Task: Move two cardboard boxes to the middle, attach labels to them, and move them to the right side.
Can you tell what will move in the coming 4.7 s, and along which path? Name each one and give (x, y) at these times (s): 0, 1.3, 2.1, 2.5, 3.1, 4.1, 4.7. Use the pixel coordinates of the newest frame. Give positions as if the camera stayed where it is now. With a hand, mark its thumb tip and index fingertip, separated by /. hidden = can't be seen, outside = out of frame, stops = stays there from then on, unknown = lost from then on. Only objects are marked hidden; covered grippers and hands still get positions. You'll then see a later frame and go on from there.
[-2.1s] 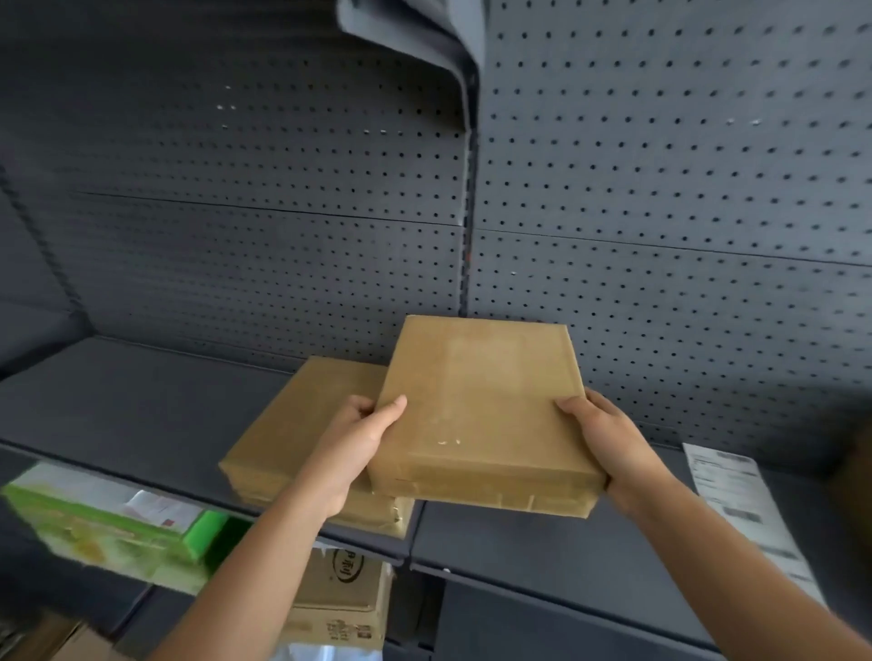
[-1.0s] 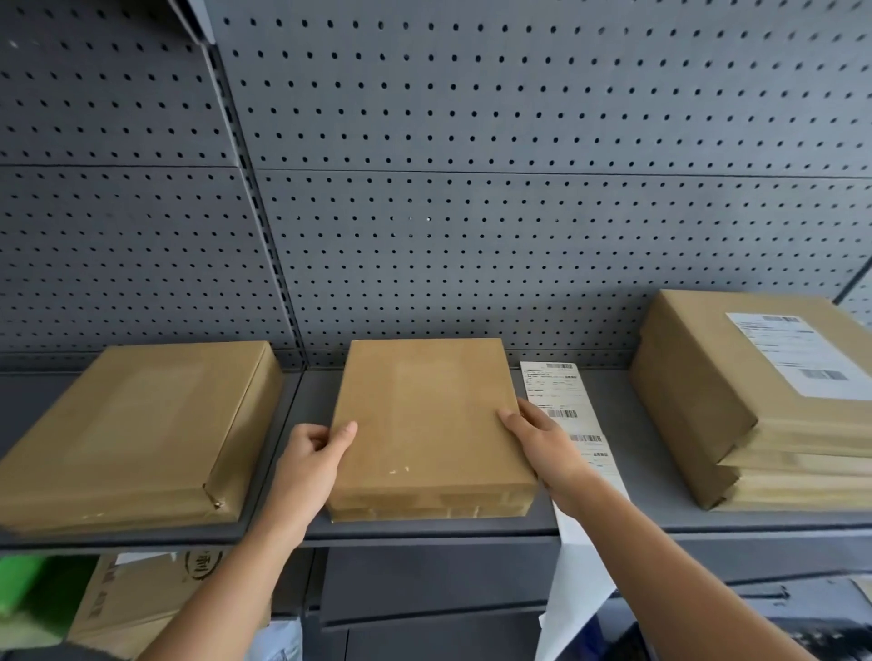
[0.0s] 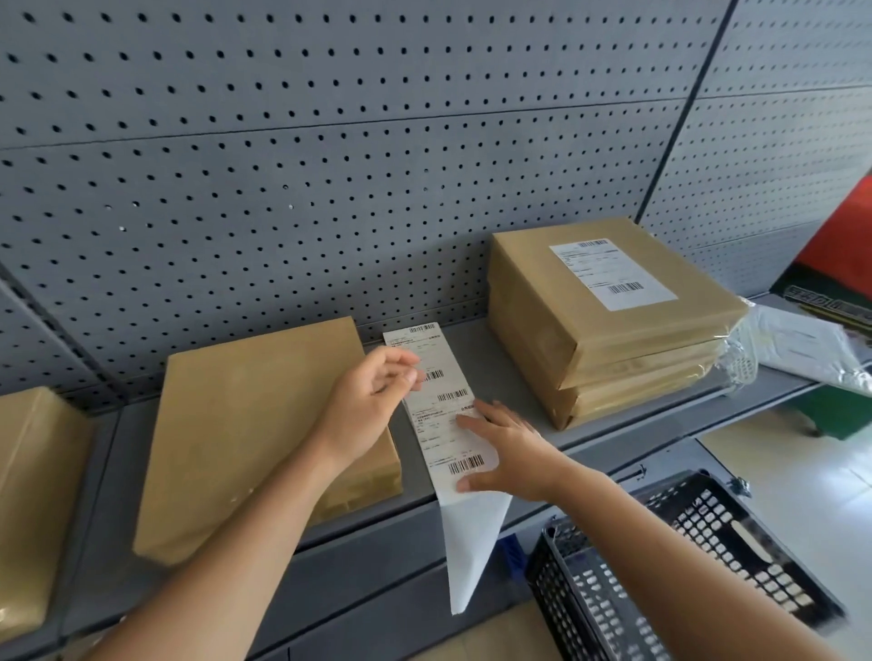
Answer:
white shipping label: (452, 436) (432, 384) (433, 404) (431, 410) (421, 406) (441, 258) (389, 274)
strip of labels on backing paper: (454, 450) (444, 467) (444, 463) (445, 476) (433, 474) (412, 440) (476, 456)
left hand: (409, 374)/(417, 365) (393, 358)/(404, 357) (392, 357)/(417, 364) (393, 350)/(414, 364) (394, 353)/(407, 369) (385, 370)/(387, 374) (400, 368)/(412, 375)
right hand: (457, 485)/(459, 412) (452, 415)/(441, 389) (417, 362)/(407, 350) (418, 366)/(407, 357) (417, 356)/(410, 358) (500, 209)/(480, 206) (485, 156)/(462, 135)

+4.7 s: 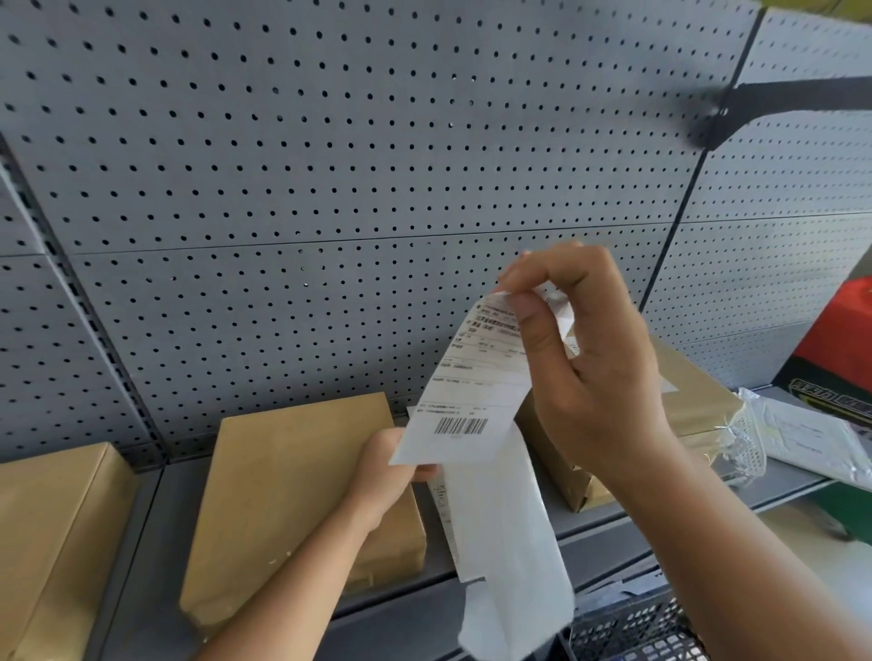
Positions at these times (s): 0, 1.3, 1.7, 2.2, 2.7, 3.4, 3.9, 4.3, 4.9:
white shipping label: (474, 379) (295, 466) (290, 476) stops
strip of labels on backing paper: (497, 532) (473, 488) stops
left hand: (430, 442)/(442, 449) (262, 449)/(270, 446) (262, 458)/(261, 454) (267, 463)/(262, 466) (271, 456)/(261, 420) (262, 459)/(262, 424) (287, 492)/(290, 446) (261, 500)/(251, 456) (268, 555)/(266, 494)
right hand: (525, 296)/(512, 287) (338, 444)/(332, 446) (329, 446)/(329, 443) (334, 450)/(336, 426) (331, 448)/(336, 419) (329, 453)/(337, 419) (293, 492)/(296, 451) (332, 486)/(345, 444) (323, 545)/(331, 486)

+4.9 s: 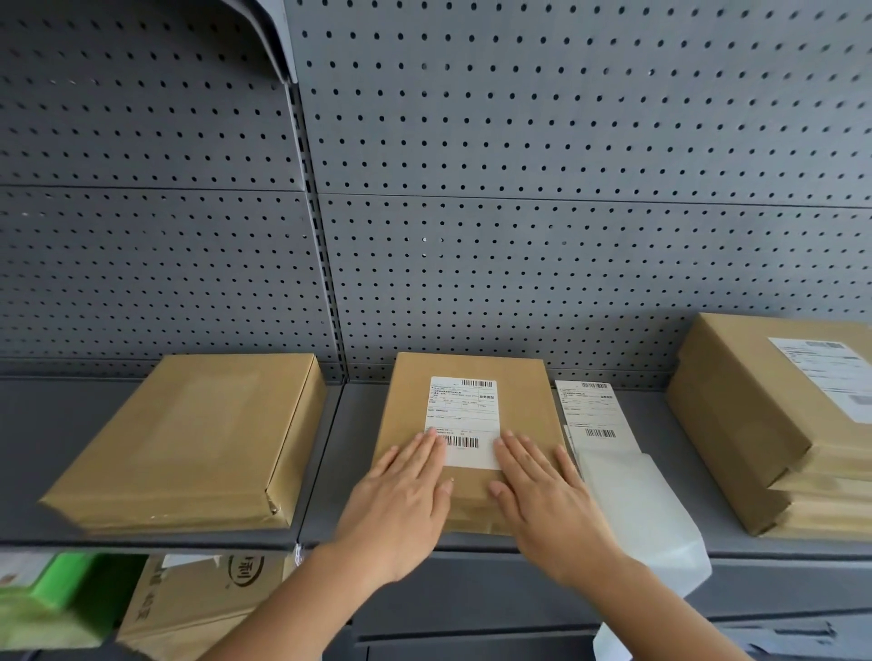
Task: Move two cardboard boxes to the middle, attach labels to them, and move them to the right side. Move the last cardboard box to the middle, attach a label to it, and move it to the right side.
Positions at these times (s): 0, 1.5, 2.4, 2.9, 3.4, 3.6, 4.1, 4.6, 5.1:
brown cardboard box: (469, 440) (611, 347) outside outside stops
brown cardboard box: (198, 439) (198, 439) (198, 439) (198, 439) (198, 439) (198, 439) (198, 439) (206, 440) (339, 406)
white shipping label: (462, 423) (603, 320) outside (866, 306) stops
left hand: (450, 476)/(444, 425) (541, 348)/(549, 327) (847, 326)/(812, 340) (808, 304)/(742, 288) (497, 285)/(472, 279) (358, 311)/(341, 308) (92, 415)/(78, 410) (111, 432)/(123, 445) (259, 398)/(263, 414)
right hand: (497, 482)/(498, 433) (728, 343)/(725, 332) outside outside (707, 266)/(700, 249) (549, 286)/(544, 271) (309, 362)/(317, 345) (272, 417)/(294, 409) (416, 382)/(423, 373)

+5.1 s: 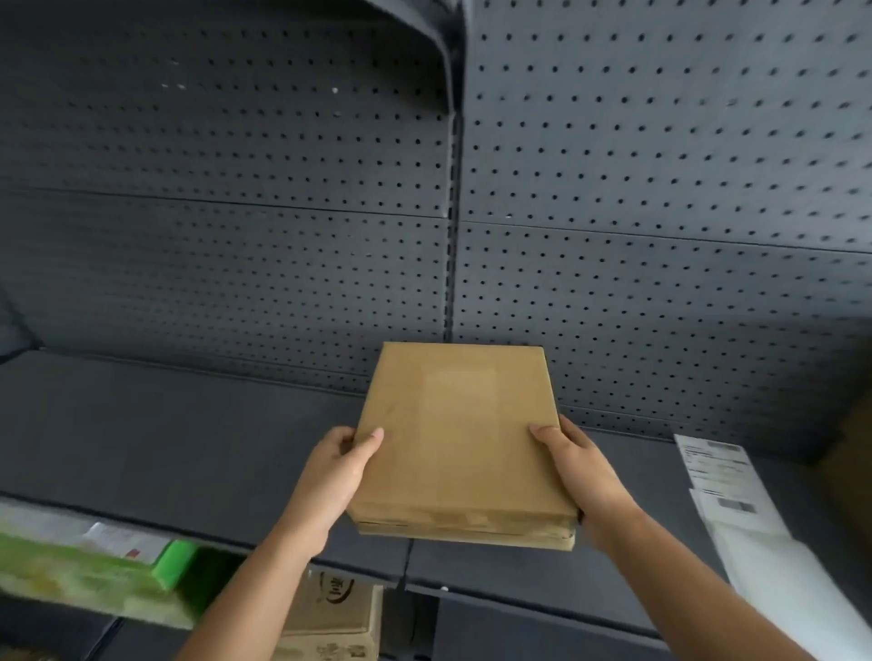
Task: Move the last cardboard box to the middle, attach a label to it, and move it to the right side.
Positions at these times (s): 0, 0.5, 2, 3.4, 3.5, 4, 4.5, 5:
brown cardboard box: (461, 440) (638, 471) (631, 490) stops
white shipping label: hidden hidden hidden (825, 488) (825, 495) (810, 531) (800, 540) (796, 543)
strip of labels on backing paper: (763, 545) (763, 545) (788, 626) (811, 615) (813, 615) (809, 627) (814, 642) (817, 648)
left hand: (385, 423)/(383, 438) (532, 443)/(522, 465) (809, 518)/(820, 516) (804, 521)/(802, 482) (804, 527)/(809, 489) (761, 461)/(784, 470) (761, 466)/(786, 480) (760, 467)/(782, 479)
right hand: (544, 426)/(544, 415) (707, 469)/(693, 460) (797, 585)/(792, 539) (867, 485)/(871, 454) (851, 472)/(862, 439) (835, 511)/(822, 464) (794, 487)/(785, 466) (809, 502)/(783, 476)

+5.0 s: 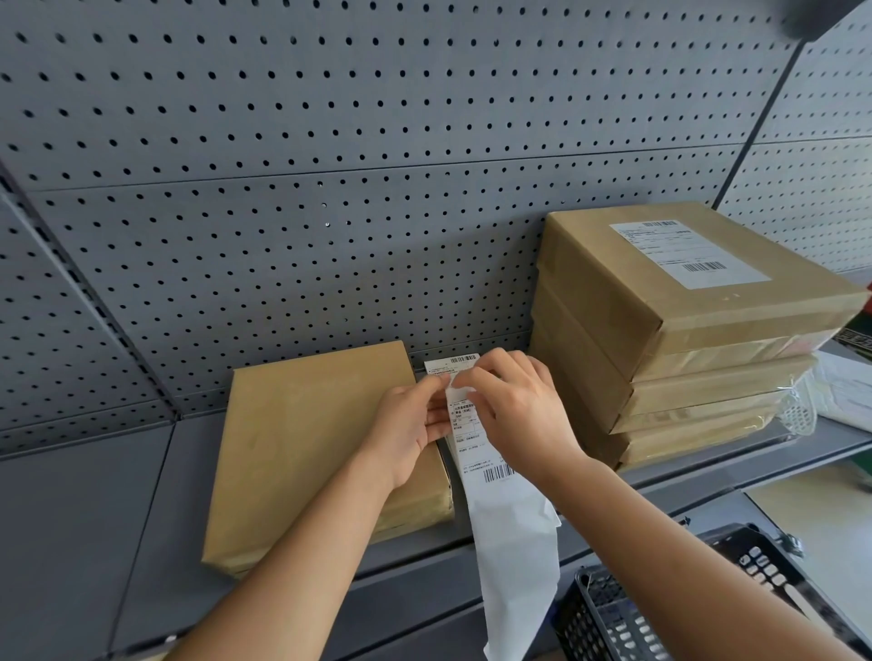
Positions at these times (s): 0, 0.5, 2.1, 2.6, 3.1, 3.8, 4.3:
white shipping label: (481, 433) (480, 434) (515, 323) (518, 323) (477, 356) (315, 416) (312, 425)
strip of labels on backing paper: (507, 511) (506, 511) hidden (487, 495) (485, 443) stops
right hand: (487, 394)/(464, 380) (492, 397)/(466, 384) (558, 278)/(549, 272) (597, 233)/(598, 218) (507, 275)/(500, 268) (358, 373)/(358, 363) (355, 394)/(354, 386)

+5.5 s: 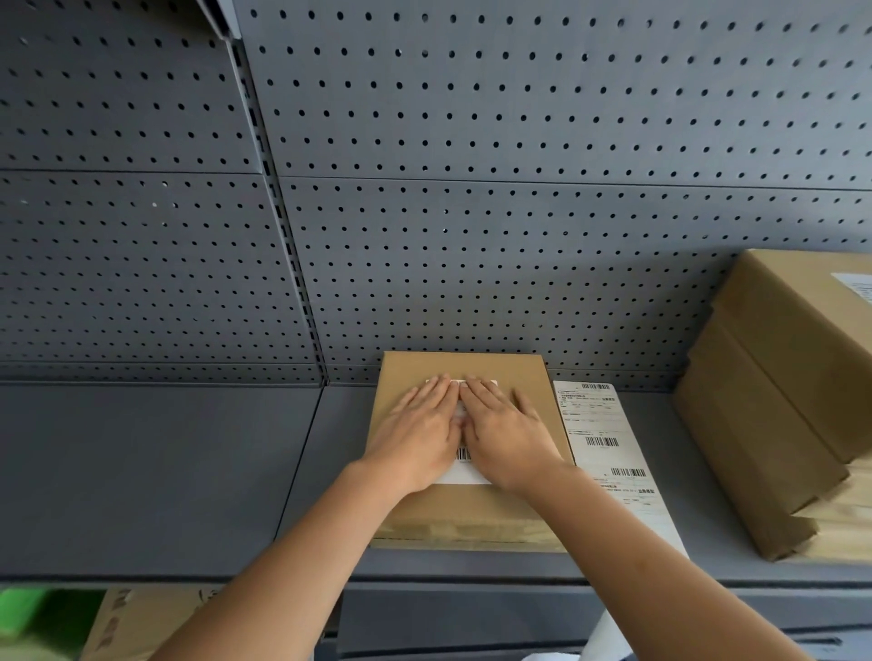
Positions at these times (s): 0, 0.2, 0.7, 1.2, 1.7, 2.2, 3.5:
brown cardboard box: (467, 450) (467, 450) (467, 450) (467, 450) (467, 450) (467, 450) (843, 246)
white shipping label: (462, 433) (462, 433) (462, 433) (462, 433) (462, 433) (462, 433) (817, 194)
left hand: (460, 410)/(455, 372) (455, 408)/(451, 370) (431, 410)/(426, 370) (431, 445)/(423, 400) (455, 504)/(454, 442) (368, 468)/(343, 433) (705, 225)/(696, 218)
right hand: (467, 415)/(459, 378) (466, 412)/(467, 378) (488, 418)/(491, 382) (495, 455)/(504, 409) (474, 518)/(469, 454) (575, 488)/(590, 441) outside

